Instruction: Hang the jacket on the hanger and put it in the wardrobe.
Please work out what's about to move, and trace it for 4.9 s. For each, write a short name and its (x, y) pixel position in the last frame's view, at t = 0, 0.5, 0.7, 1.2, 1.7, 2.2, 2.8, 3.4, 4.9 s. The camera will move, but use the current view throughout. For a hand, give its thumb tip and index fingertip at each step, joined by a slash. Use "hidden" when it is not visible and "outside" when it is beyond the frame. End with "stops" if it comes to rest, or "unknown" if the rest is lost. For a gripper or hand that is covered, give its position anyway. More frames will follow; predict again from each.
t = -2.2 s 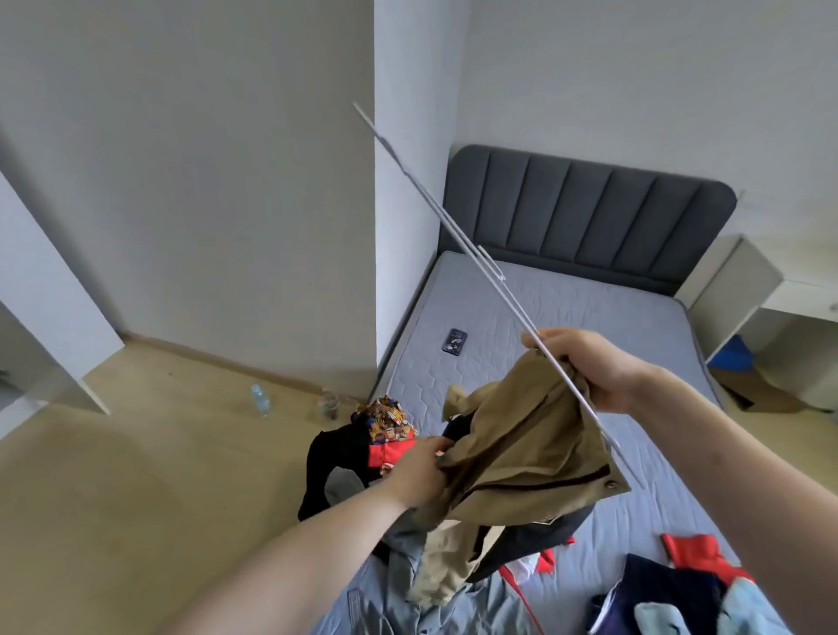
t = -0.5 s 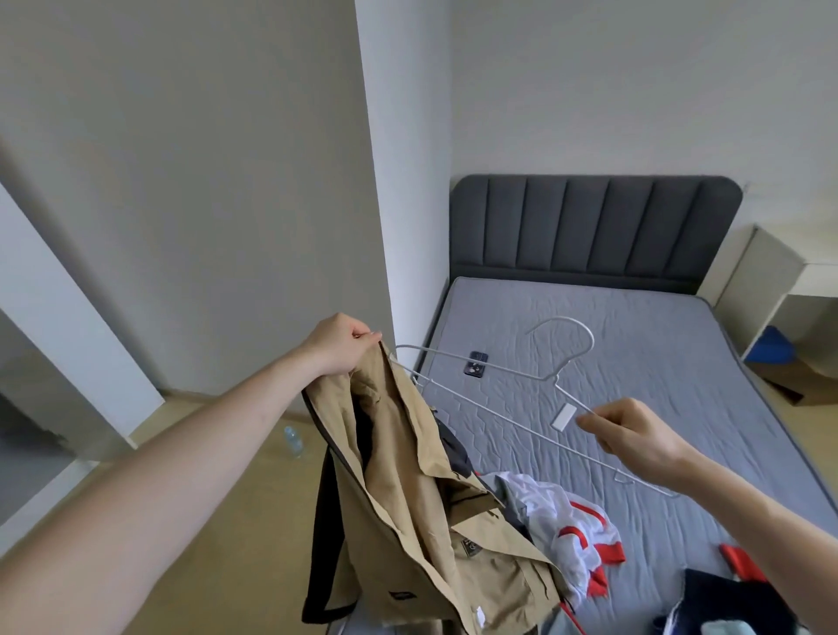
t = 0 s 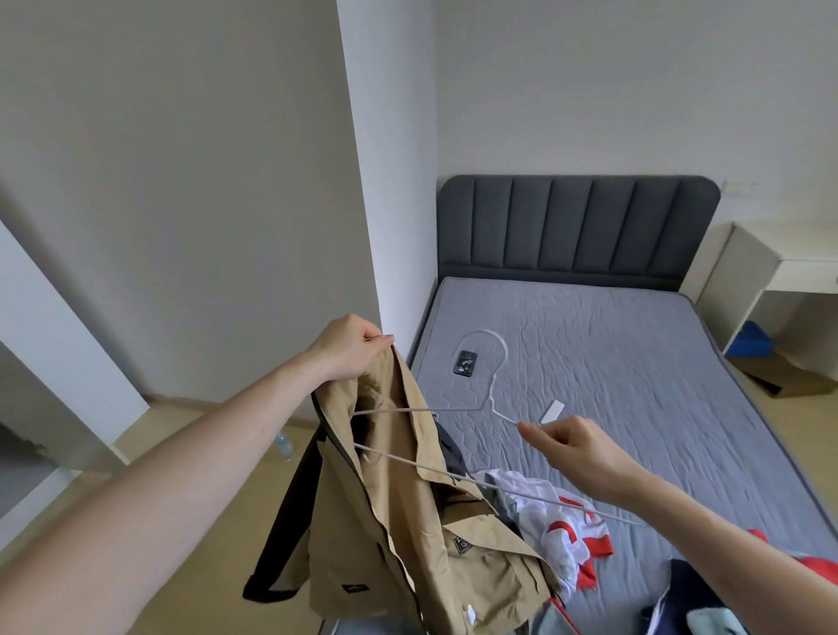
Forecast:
tan and black jacket: (406, 504) (411, 492) (409, 499) (401, 480) (423, 428) (431, 412) (422, 424) (435, 383) (130, 398)
white wire hanger: (484, 439) (489, 420) (500, 417) (476, 418) (505, 384) (518, 334) (479, 316) (406, 306) (95, 285)
left hand: (391, 335)/(361, 349) (385, 292)/(352, 320) (382, 295)/(351, 322) (404, 284)/(375, 304) (489, 378)/(488, 391) (445, 303)/(414, 319) (411, 273)/(386, 293) (340, 283)/(323, 310) (24, 291)/(40, 301)
right hand: (515, 427)/(563, 457) (524, 414)/(570, 453) (544, 410)/(589, 455) (507, 414)/(535, 462) (516, 386)/(511, 433) (531, 377)/(540, 377) (539, 423)/(541, 440) (499, 262)/(487, 269) (198, 303)/(224, 318)

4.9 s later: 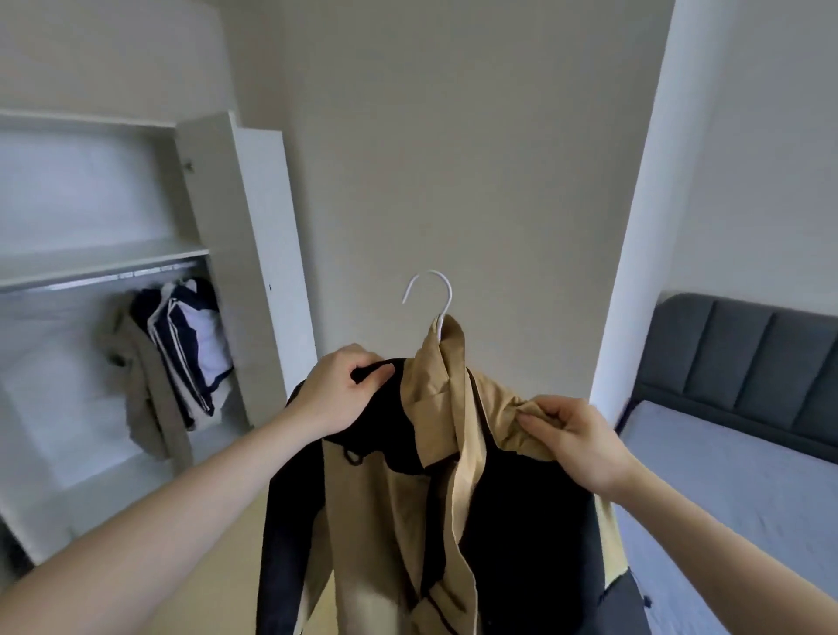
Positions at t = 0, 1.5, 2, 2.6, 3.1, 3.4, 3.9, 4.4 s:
tan and black jacket: (439, 491) (122, 374) (91, 352) (67, 351) (74, 354) (77, 346) (91, 335) (107, 333)
white wire hanger: (439, 373) (107, 308) (64, 298) (56, 293) (53, 292) (59, 284) hidden hidden
beige garment: (147, 386) (147, 386) (147, 386) (147, 386) (141, 365) (140, 370) (154, 368) (165, 363)
left hand: (390, 364)/(396, 375) (135, 325)/(123, 348) (84, 322)/(79, 333) (62, 321)/(57, 327) (53, 329)/(48, 333) (62, 322)/(56, 326) (89, 308)/(82, 311) (96, 300)/(98, 304)
right hand: (518, 416)/(533, 437) (146, 350)/(132, 349) (88, 343)/(85, 341) (124, 329)/(126, 323) (123, 326)/(117, 317) (119, 327)/(108, 315) (135, 316)/(132, 318) (142, 314)/(136, 315)

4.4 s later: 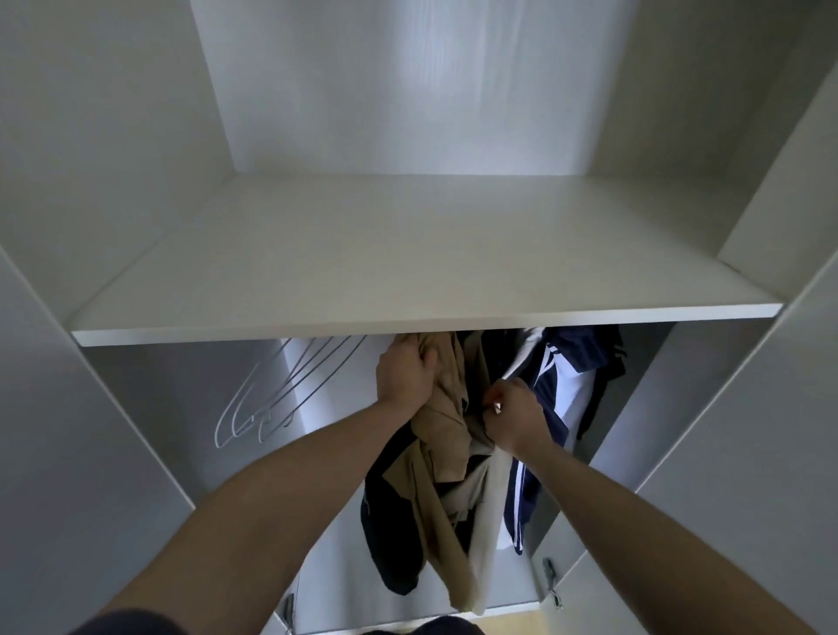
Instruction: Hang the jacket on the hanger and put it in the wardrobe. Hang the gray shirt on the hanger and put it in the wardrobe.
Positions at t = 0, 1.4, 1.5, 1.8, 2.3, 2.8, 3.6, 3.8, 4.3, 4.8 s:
white wire hanger: (308, 389) (308, 389) (308, 389) (312, 386) (342, 391) (379, 546) outside hidden hidden hidden
beige garment: (487, 484) (474, 474) (467, 478) (458, 480) stops
left hand: (424, 346)/(424, 358) (387, 393)/(374, 363) (347, 392)/(329, 358) (304, 401)/(293, 381) (338, 391)/(346, 394) (389, 585)/(389, 592) outside outside unknown
right hand: (499, 414)/(486, 409) (460, 423)/(448, 405) (448, 421)/(438, 401) (429, 429)/(421, 401) (442, 464)/(435, 433) (471, 621)/(468, 581) outside unknown

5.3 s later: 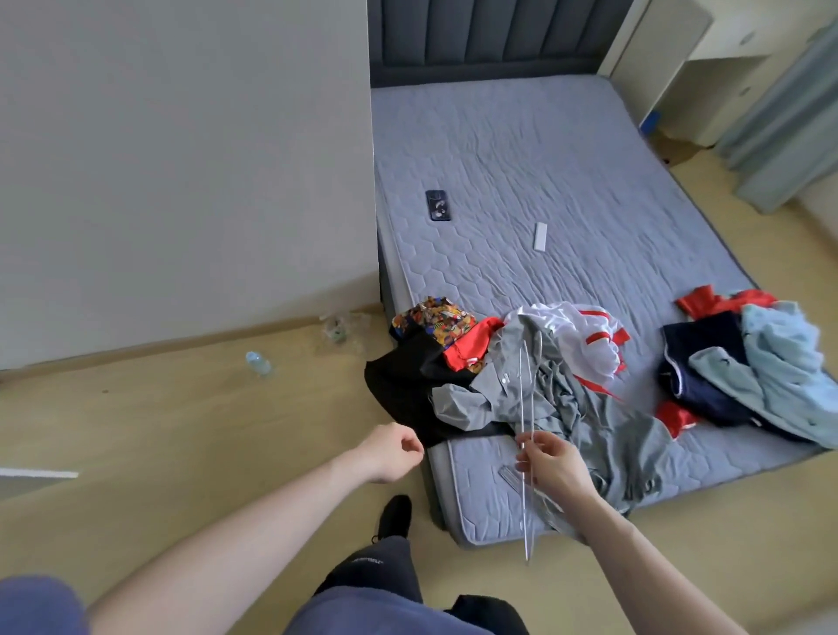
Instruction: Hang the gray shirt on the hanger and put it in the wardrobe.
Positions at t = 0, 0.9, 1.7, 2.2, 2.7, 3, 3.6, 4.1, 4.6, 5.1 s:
white wire hanger: (526, 439) (609, 376) (611, 379) (622, 408) (620, 369) (663, 321) (729, 325) (744, 384) (760, 288) (730, 304)
gray shirt: (563, 419) (563, 419) (574, 415) (617, 427) (573, 413) (588, 426) (626, 414) (685, 442) (692, 413) (700, 394)
left hand: (421, 454)/(423, 457) (538, 394)/(528, 389) (530, 374)/(534, 369) (616, 372)/(623, 358) (495, 313)/(454, 323) (653, 518)/(601, 481) (625, 376)/(642, 377) (674, 294)/(666, 294) (765, 390)/(702, 383) (698, 306)/(700, 305)
right hand: (531, 446)/(518, 448) (623, 389)/(611, 389) (628, 399)/(619, 398) (605, 456)/(615, 418) (606, 390)/(606, 387) (629, 335)/(633, 338) (686, 323)/(711, 331) (718, 458)/(700, 396) (705, 305)/(752, 311) (699, 316)/(738, 318)

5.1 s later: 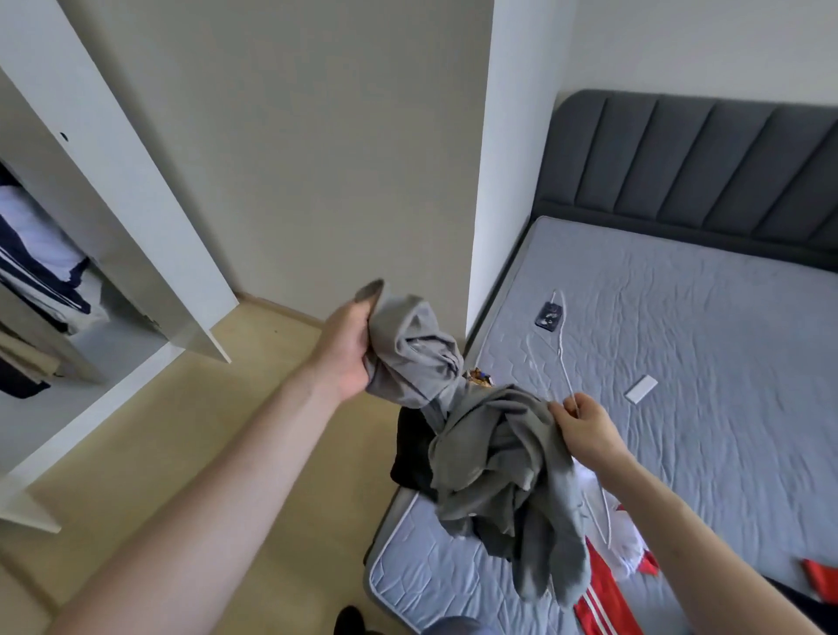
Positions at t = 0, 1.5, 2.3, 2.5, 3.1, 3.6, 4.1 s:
white wire hanger: (571, 399) (520, 422) (521, 330) (506, 305) (576, 341) (481, 463) (518, 336)
gray shirt: (491, 445) (427, 420) (448, 459) (488, 494) (457, 469) (400, 454) (454, 457)
left hand: (387, 281)/(416, 300) (445, 248)/(440, 262) (347, 314)/(340, 303) (422, 474)/(422, 457) (417, 385)/(415, 410) (398, 319)/(420, 338) (413, 374)/(402, 358)
right hand: (550, 402)/(572, 415) (485, 473)/(514, 456) (493, 344)/(482, 338) (475, 320)/(472, 318) (548, 351)/(565, 361) (417, 475)/(441, 443) (481, 342)/(506, 350)

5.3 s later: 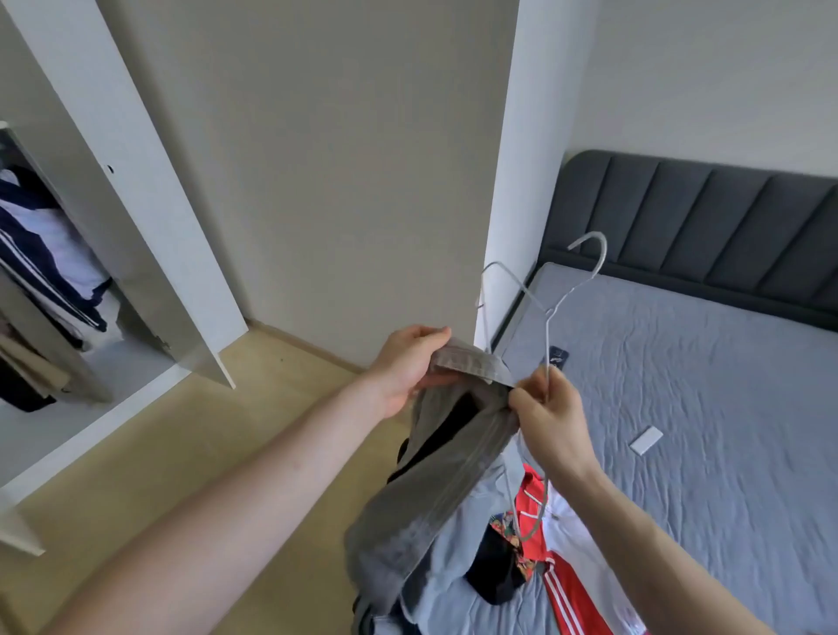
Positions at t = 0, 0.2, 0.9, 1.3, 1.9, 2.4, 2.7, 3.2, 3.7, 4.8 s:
white wire hanger: (530, 367) (554, 344) (598, 379) (607, 419) (542, 367) (620, 360) (586, 373) (521, 391) (479, 384) (515, 296)
gray shirt: (439, 491) (464, 502) (500, 533) (482, 511) (458, 500) (484, 498) (403, 496) (342, 449) (392, 429) (403, 387)
left hand: (451, 332)/(453, 341) (472, 435)/(480, 409) (510, 497)/(500, 449) (479, 357)/(471, 378) (477, 492)/(462, 468) (388, 410)/(388, 432) (401, 332)/(369, 350) (362, 315)/(349, 329) (417, 290)/(411, 309) (430, 230)/(431, 243)
right hand: (518, 401)/(537, 400) (531, 376)/(547, 373) (579, 398)/(589, 398) (567, 444)/(588, 432) (506, 381)/(546, 392) (600, 389)/(631, 410) (597, 384)/(589, 423) (569, 385)/(539, 407) (523, 379)/(506, 403) (503, 408)/(512, 389)

